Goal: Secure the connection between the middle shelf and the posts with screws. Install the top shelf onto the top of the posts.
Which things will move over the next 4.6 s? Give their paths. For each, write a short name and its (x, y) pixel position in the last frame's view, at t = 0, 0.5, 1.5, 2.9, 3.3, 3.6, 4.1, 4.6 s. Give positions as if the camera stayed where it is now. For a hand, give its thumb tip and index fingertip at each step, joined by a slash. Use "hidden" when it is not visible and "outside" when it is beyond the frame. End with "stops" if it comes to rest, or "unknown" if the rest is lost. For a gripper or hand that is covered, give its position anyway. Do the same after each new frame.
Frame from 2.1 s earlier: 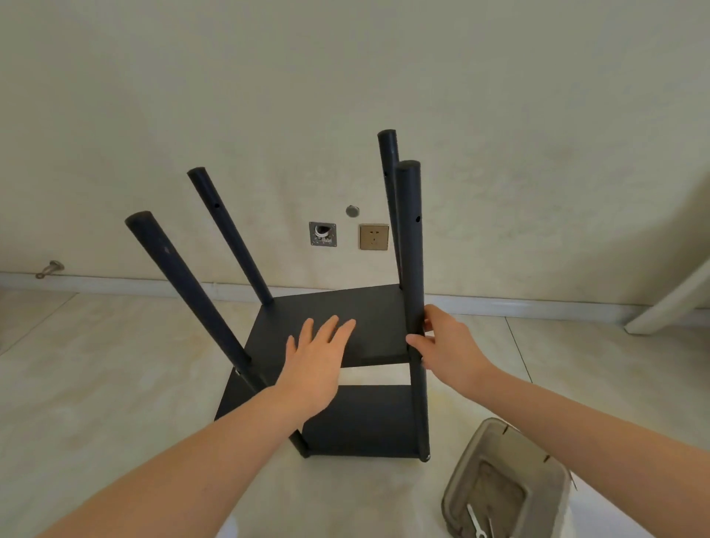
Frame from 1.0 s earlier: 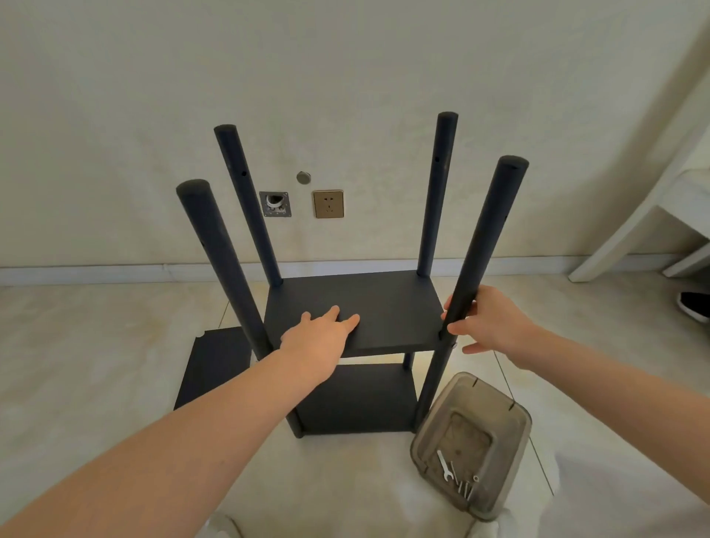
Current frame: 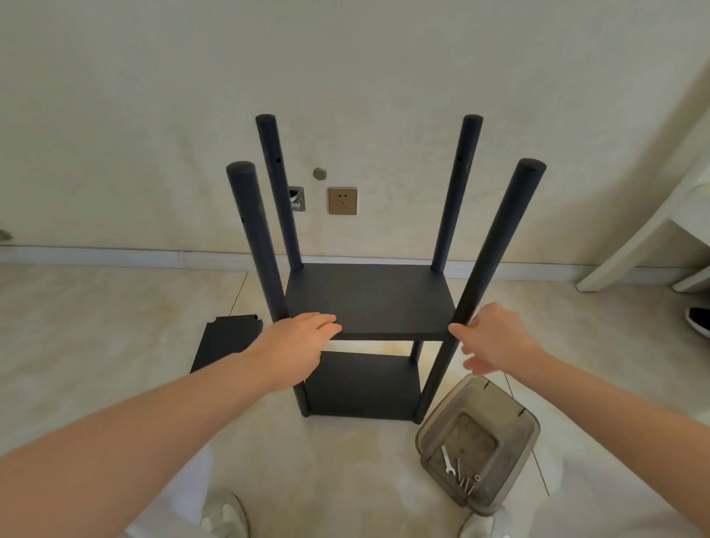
black four-post shelf rack: (369, 301) (370, 279) stops
black notched shelf panel: (225, 347) (225, 347) (219, 365) (191, 333) (189, 306) (209, 303) (301, 256) (346, 215)
left hand: (315, 343)/(344, 317) (189, 394)/(213, 378) (191, 415)/(188, 401) (165, 357)/(176, 356) (102, 290)/(113, 289) (85, 273)/(104, 261) (159, 250)/(164, 224) (200, 192)/(209, 179)
right hand: (451, 324)/(463, 336) (309, 394)/(315, 404) (235, 409)/(236, 410) (203, 343)/(205, 332) (224, 322)/(215, 293) (271, 317)/(260, 287) (421, 231)/(429, 223) (489, 247)/(482, 187)

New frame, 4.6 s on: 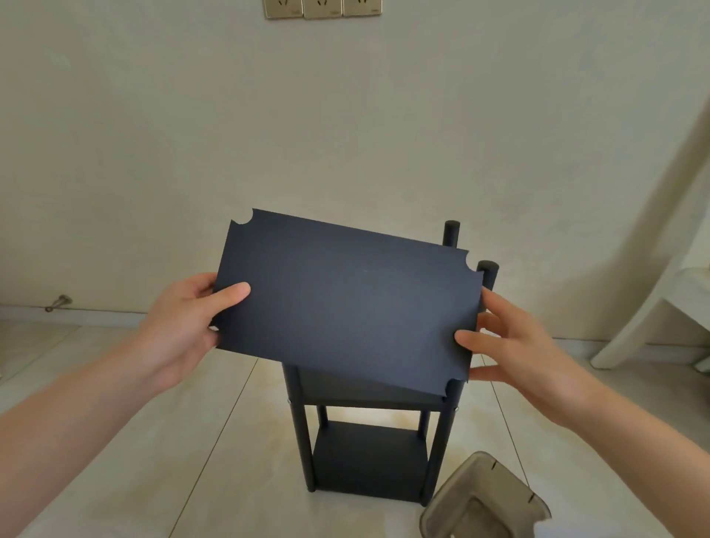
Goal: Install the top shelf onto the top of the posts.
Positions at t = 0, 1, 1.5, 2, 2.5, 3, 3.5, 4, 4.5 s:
black notched shelf panel: (349, 301) (374, 237) (379, 239) (367, 242) (355, 247) (353, 248) (356, 250) stops
left hand: (243, 287)/(250, 276) (289, 232)/(289, 240) (293, 240)/(298, 246) (277, 241)/(277, 248) (258, 239)/(266, 250) (263, 230)/(270, 239) (262, 243)/(259, 248) (267, 243)/(274, 257) (267, 246)/(271, 258)
right hand: (456, 332)/(449, 286) (471, 227)/(468, 248) (468, 227)/(468, 241) (461, 232)/(457, 245) (451, 235)/(446, 244) (446, 240)/(445, 245) (446, 243)/(445, 249) (446, 240)/(442, 250) (450, 248)/(440, 255)

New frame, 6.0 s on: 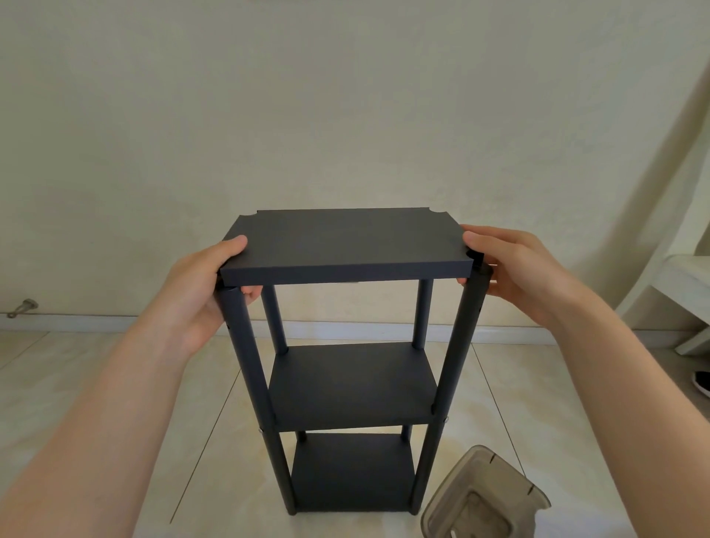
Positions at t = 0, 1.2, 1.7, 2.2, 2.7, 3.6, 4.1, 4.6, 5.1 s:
black notched shelf panel: (347, 240) (345, 246) (346, 244) (349, 242) (351, 269) (352, 281) (349, 281) (345, 281) (333, 281)
left hand: (248, 239)/(251, 255) (247, 233)/(265, 250) (242, 230)/(258, 249) (247, 241)/(265, 253) (254, 278)/(258, 283) (257, 286)/(261, 290) (218, 285)/(237, 298) (349, 347)/(351, 356) (370, 299)/(360, 292)
right hand: (460, 235)/(445, 234) (453, 258)/(454, 266) (453, 254)/(450, 261) (460, 244)/(455, 251) (455, 265)/(453, 269) (467, 286)/(453, 285) (466, 290)/(450, 284) (460, 291)/(441, 284) (449, 296)/(431, 291)

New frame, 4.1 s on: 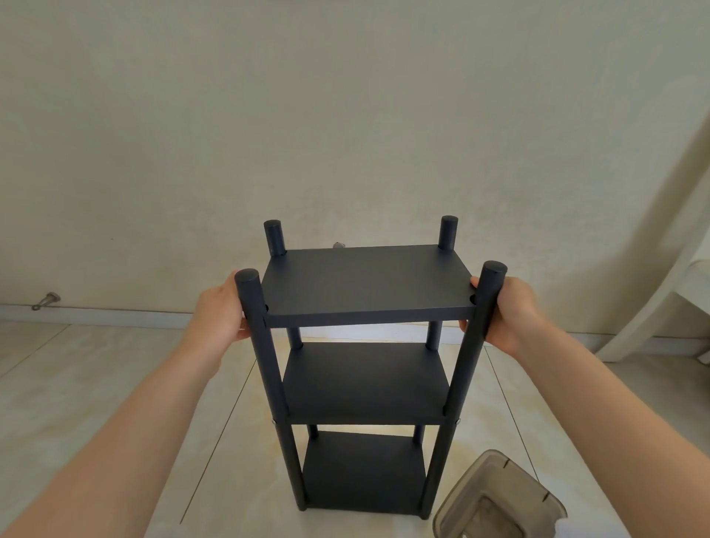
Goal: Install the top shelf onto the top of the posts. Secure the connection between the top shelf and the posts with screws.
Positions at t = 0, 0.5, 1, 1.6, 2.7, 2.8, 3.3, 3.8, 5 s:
black four-post shelf rack: (365, 382) (365, 382) (358, 380) (336, 371) stops
black notched shelf panel: (367, 281) (363, 281) (352, 280) (322, 264) (322, 272) (323, 273) (326, 276) (329, 280) (338, 284)
translucent gray plastic bin: (497, 505) (497, 505) (497, 505) (497, 505) (497, 505) (497, 505) (501, 526) (464, 497) (435, 507)
left hand: (238, 282)/(257, 295) (368, 346)/(368, 355) (390, 299)/(379, 292) (346, 284)/(327, 269) (343, 298)/(334, 281) (342, 297)/(332, 280) (346, 298)/(337, 284) (346, 302)/(337, 292) (343, 304)/(339, 298)
right hand: (485, 292)/(469, 286) (479, 293)/(460, 286) (468, 298)/(450, 292) (387, 290)/(377, 290) (420, 311)/(415, 313) (433, 332)/(427, 334) (451, 483)/(457, 487) (419, 526)/(425, 511) outside

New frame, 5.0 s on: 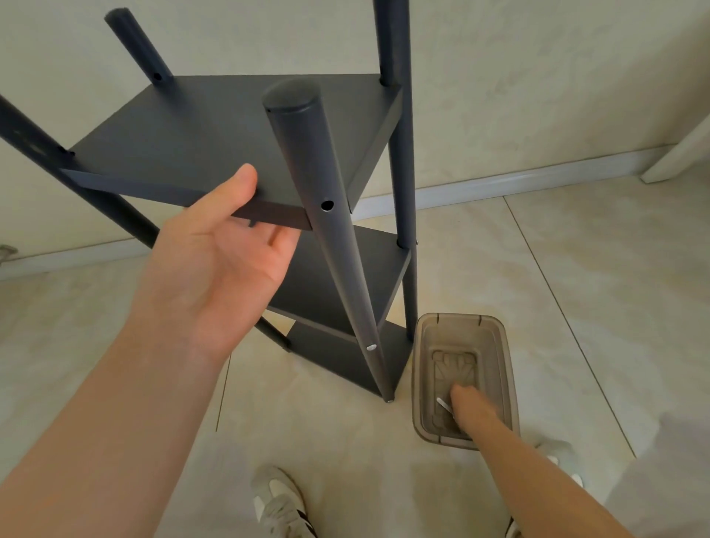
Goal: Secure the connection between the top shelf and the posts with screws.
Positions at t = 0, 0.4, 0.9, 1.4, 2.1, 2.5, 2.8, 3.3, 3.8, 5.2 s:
black four-post shelf rack: (322, 277) (322, 277) (322, 277) (322, 277) (317, 278) (317, 279) (319, 279) (319, 281) (320, 282) (311, 289)
black notched shelf panel: (238, 139) (232, 132) (206, 126) (195, 111) (201, 117) stops
silver screw: hidden hidden hidden (399, 274) (341, 229) (332, 224) (329, 218) (329, 217) (324, 210) hidden
left hand: (258, 175)/(254, 167) (258, 163)/(257, 152) (251, 161)/(260, 141) (243, 139)/(248, 129) (253, 146)/(242, 129) (255, 146)/(242, 126) (255, 146)/(241, 126) (255, 146)/(249, 127) (256, 145)/(250, 128) (257, 142)/(247, 120)
right hand: (463, 410)/(456, 406) (452, 403)/(450, 400) (450, 328)/(451, 331) (399, 283)/(408, 275) (327, 257)/(364, 250) (321, 248)/(353, 247) (314, 232)/(341, 233) (310, 229)/(334, 231) (304, 213)/(330, 215) (324, 206)/(295, 159)

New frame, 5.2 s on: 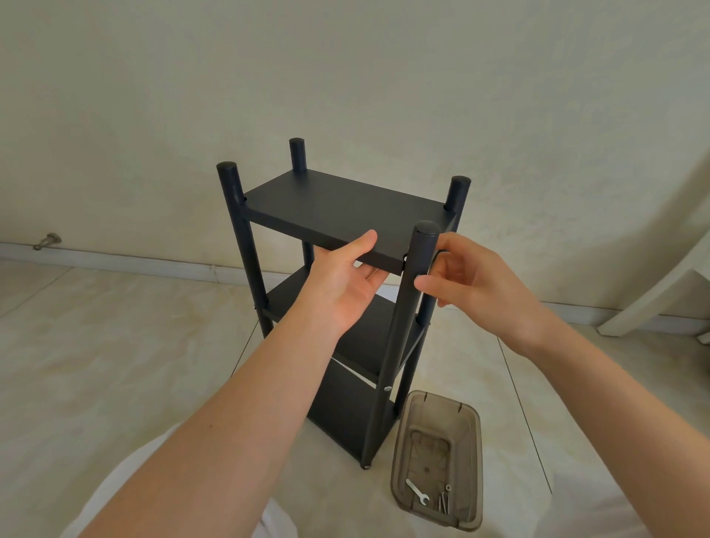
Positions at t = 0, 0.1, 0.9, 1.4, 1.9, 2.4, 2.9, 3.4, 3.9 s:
black four-post shelf rack: (349, 335) (347, 338) (345, 338) (362, 334) (366, 332) (378, 333) (384, 331) (392, 329) (391, 331)
black notched shelf panel: (346, 213) (345, 214) (344, 209) (346, 206) (348, 204) (348, 209) (354, 208) stops
silver screw: hidden hidden (421, 277) (416, 278) (412, 276) (406, 279) (402, 278) (391, 281) (392, 280)
left hand: (378, 235)/(366, 220) (378, 235)/(365, 219) (380, 233)/(373, 216) (380, 235)/(373, 223) (381, 233)/(376, 224) (376, 235)/(351, 240) (380, 237)/(382, 238) (374, 238)/(389, 241) (374, 234)/(380, 239)
right hand: (415, 278)/(411, 252) (419, 277)/(411, 252) (421, 272)/(428, 248) (417, 269)/(429, 246) (419, 264)/(438, 236) (418, 270)/(435, 242) (416, 270)/(418, 234) (411, 272)/(420, 236) (414, 272)/(427, 236)

